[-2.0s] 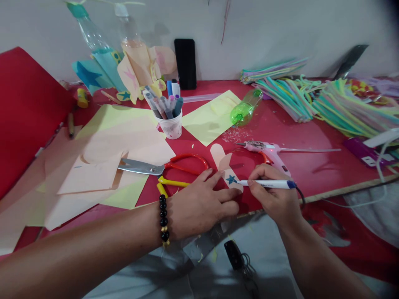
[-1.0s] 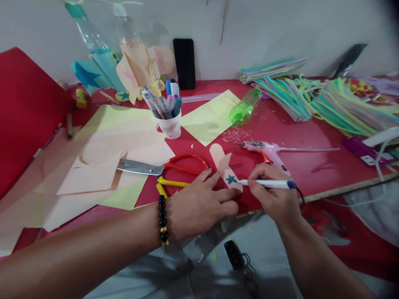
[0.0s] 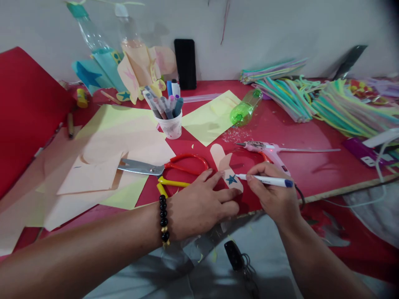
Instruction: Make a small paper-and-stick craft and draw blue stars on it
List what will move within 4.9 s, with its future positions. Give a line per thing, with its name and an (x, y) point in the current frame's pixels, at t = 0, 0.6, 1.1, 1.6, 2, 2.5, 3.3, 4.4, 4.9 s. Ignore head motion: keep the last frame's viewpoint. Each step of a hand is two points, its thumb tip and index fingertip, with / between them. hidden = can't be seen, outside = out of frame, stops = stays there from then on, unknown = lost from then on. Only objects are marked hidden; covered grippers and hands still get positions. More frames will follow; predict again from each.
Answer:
white marker with blue end: (265, 179) (264, 181) (264, 180) (266, 181) (264, 180) (263, 182) (264, 183) (280, 173) (286, 175)
left hand: (229, 214)/(233, 211) (228, 214)/(234, 211) (228, 214)/(233, 211) (228, 214)/(234, 211) (228, 214)/(233, 211) (227, 213)/(233, 211) (226, 212)/(233, 211) (230, 219)/(235, 216) (239, 207)/(239, 207)
right hand: (250, 175)/(250, 179) (247, 177)/(249, 181) (249, 175)/(250, 180) (249, 177)/(250, 182) (248, 175)/(249, 180) (248, 178)/(249, 183) (247, 181)/(248, 185) (266, 167)/(260, 162) (277, 169)/(267, 159)

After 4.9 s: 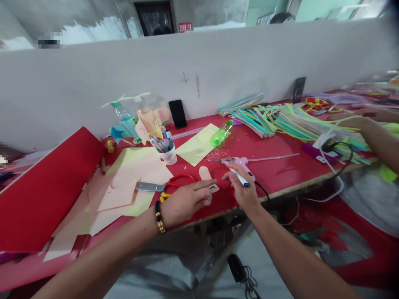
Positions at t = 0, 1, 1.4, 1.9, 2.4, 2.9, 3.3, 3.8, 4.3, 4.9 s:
peach paper cutout with blue stars: (208, 179) (207, 183) (207, 183) (207, 183) (209, 178) (218, 182) (215, 182) (217, 184) (218, 181) (216, 181)
white marker with blue end: (238, 176) (230, 195) (222, 195) (255, 187) (250, 203) (251, 208) (250, 209) (228, 197) (235, 191) (238, 178)
clear and blue marker cap: hidden (216, 221) (210, 216) (255, 212) (253, 234) (249, 241) (248, 241) (227, 225) (240, 215) (254, 195)
left hand: (209, 200)/(212, 202) (220, 226)/(217, 223) (210, 226)/(208, 222) (194, 187)/(194, 175) (201, 174)/(214, 172) (207, 178)/(217, 173) (211, 183)/(214, 181) (213, 178)/(213, 173) (214, 196)/(218, 194) (215, 211)/(222, 196)
right hand: (231, 173)/(227, 168) (230, 195)/(226, 193) (227, 200)/(219, 194) (239, 188)/(241, 186) (239, 203)/(240, 204) (237, 208)/(238, 204) (237, 209)/(237, 205) (222, 201)/(220, 198) (227, 193)/(227, 193) (229, 178)/(226, 178)

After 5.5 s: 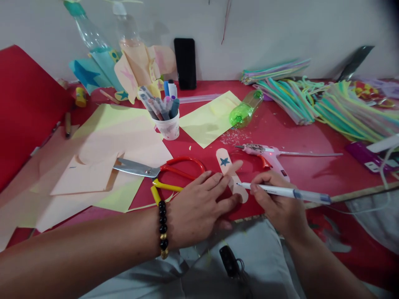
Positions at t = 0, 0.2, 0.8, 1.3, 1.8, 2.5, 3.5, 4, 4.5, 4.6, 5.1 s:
clear and blue marker cap: (315, 198) (310, 196) (307, 196) (309, 195) (311, 194) (317, 193) (308, 200) (313, 190) (315, 191) (315, 192) (314, 196)

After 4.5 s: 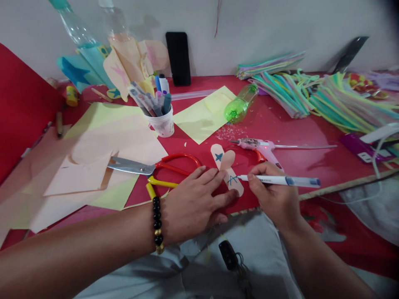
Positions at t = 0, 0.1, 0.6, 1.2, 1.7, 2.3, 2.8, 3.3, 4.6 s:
white marker with blue end: (266, 179) (266, 180) (264, 184) (263, 186) (260, 186) (257, 186) (265, 184) (270, 184) (271, 183)
clear and blue marker cap: (307, 182) (307, 183) (306, 187) (305, 190) (302, 190) (298, 190) (307, 185) (314, 183) (315, 183)
right hand: (250, 175)/(251, 180) (249, 175)/(251, 180) (247, 180)/(249, 185) (245, 183)/(247, 187) (243, 183)/(244, 186) (241, 184)/(242, 187) (248, 180)/(249, 186) (252, 179)/(254, 186) (252, 180)/(254, 186)

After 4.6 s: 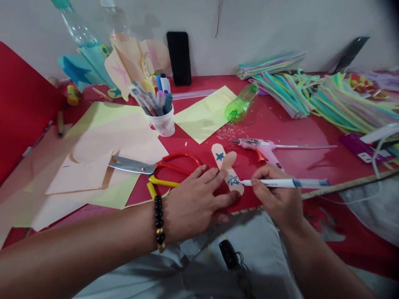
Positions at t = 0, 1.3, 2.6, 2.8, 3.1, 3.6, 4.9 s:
white marker with blue end: (271, 183) (268, 182) (260, 179) (263, 179) (259, 178) (260, 178) (260, 182)
clear and blue marker cap: (315, 183) (310, 182) (300, 185) stops
right hand: (252, 179)/(255, 185) (249, 178)/(251, 183) (246, 176)/(246, 179) (247, 176)/(247, 179) (245, 175)/(245, 178) (246, 175)/(246, 178) (245, 179)/(246, 183)

